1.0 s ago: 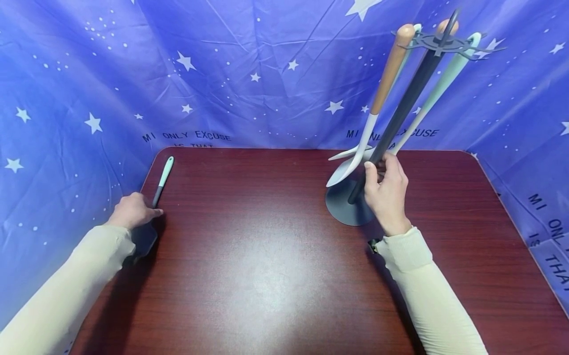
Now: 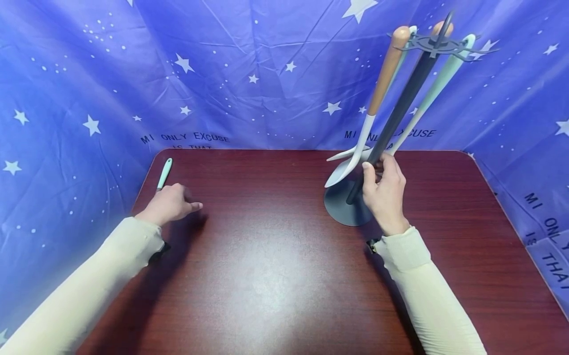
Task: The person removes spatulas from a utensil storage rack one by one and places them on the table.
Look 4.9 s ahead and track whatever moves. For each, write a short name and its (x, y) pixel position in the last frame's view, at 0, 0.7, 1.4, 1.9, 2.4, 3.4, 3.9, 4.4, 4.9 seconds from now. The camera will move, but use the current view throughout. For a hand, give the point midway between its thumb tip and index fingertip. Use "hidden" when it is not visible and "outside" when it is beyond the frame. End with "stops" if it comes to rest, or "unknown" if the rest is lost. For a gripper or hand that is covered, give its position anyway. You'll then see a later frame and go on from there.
left hand: (203, 205) (225, 203) (247, 199) (267, 194) (277, 190) (316, 173) (350, 154) (370, 140) (373, 140)

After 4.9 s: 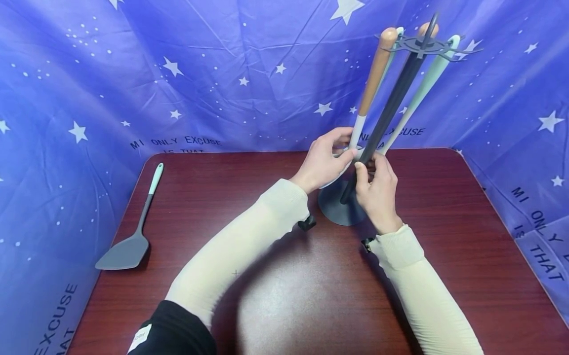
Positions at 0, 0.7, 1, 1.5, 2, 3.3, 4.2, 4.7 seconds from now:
white spatula with wooden handle: (358, 125) (358, 130) (357, 131) (354, 133) (353, 134) (357, 136) (356, 134) (350, 133)
left hand: (364, 140) (363, 149) (362, 151) (359, 153) (358, 156) (357, 160) (357, 158) (354, 156)

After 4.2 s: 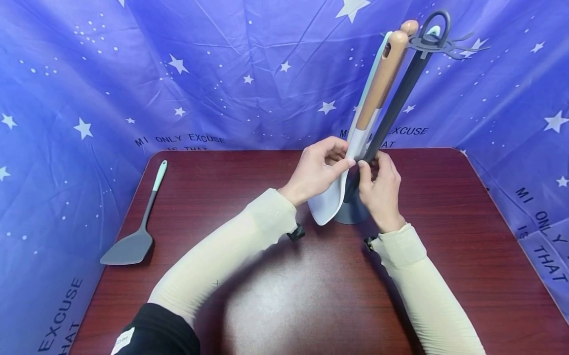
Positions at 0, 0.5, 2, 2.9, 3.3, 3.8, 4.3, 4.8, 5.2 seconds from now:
white spatula with wooden handle: (360, 132) (354, 132) (316, 146) (294, 157) (283, 160) (268, 165) (255, 170) (243, 173) (234, 177)
left hand: (360, 157) (357, 155) (323, 164) (302, 172) (291, 175) (275, 178) (262, 181) (250, 183) (242, 186)

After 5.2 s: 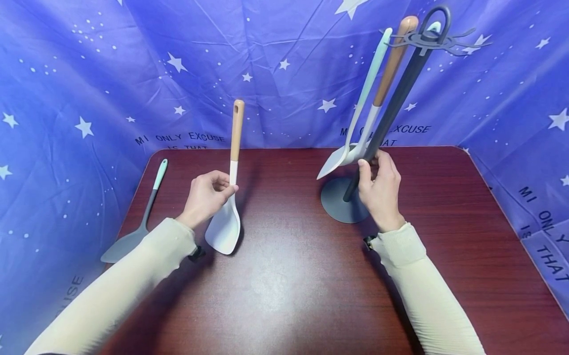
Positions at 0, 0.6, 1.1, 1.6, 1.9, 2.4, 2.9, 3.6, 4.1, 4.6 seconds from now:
white spatula with wooden handle: (233, 176) (214, 179) (199, 181) (189, 184) (183, 186) (181, 190) (183, 193) stops
left hand: (241, 185) (221, 187) (207, 189) (195, 193) (189, 194) (187, 197) (189, 199) stops

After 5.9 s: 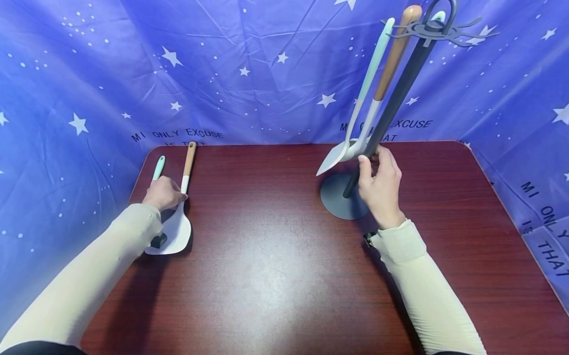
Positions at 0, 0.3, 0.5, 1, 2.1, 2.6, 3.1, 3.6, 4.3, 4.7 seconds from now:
left hand: (189, 198) (189, 198) (189, 197) (189, 198) (196, 190) (215, 180) (234, 175) (259, 165) (288, 155) (311, 151)

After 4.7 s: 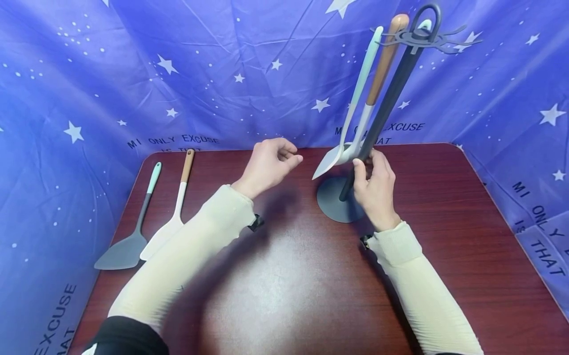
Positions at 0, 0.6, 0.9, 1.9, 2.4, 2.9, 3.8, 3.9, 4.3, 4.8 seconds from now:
pale spatula with mint-green handle: (352, 108) (352, 108) (352, 108) (351, 110) (350, 113) (348, 115) (349, 123) (349, 124) (350, 127) (352, 130)
left hand: (306, 155) (333, 150) (344, 144) (354, 122) (356, 128) (353, 134) (353, 142) (353, 143) (353, 146) (354, 148)

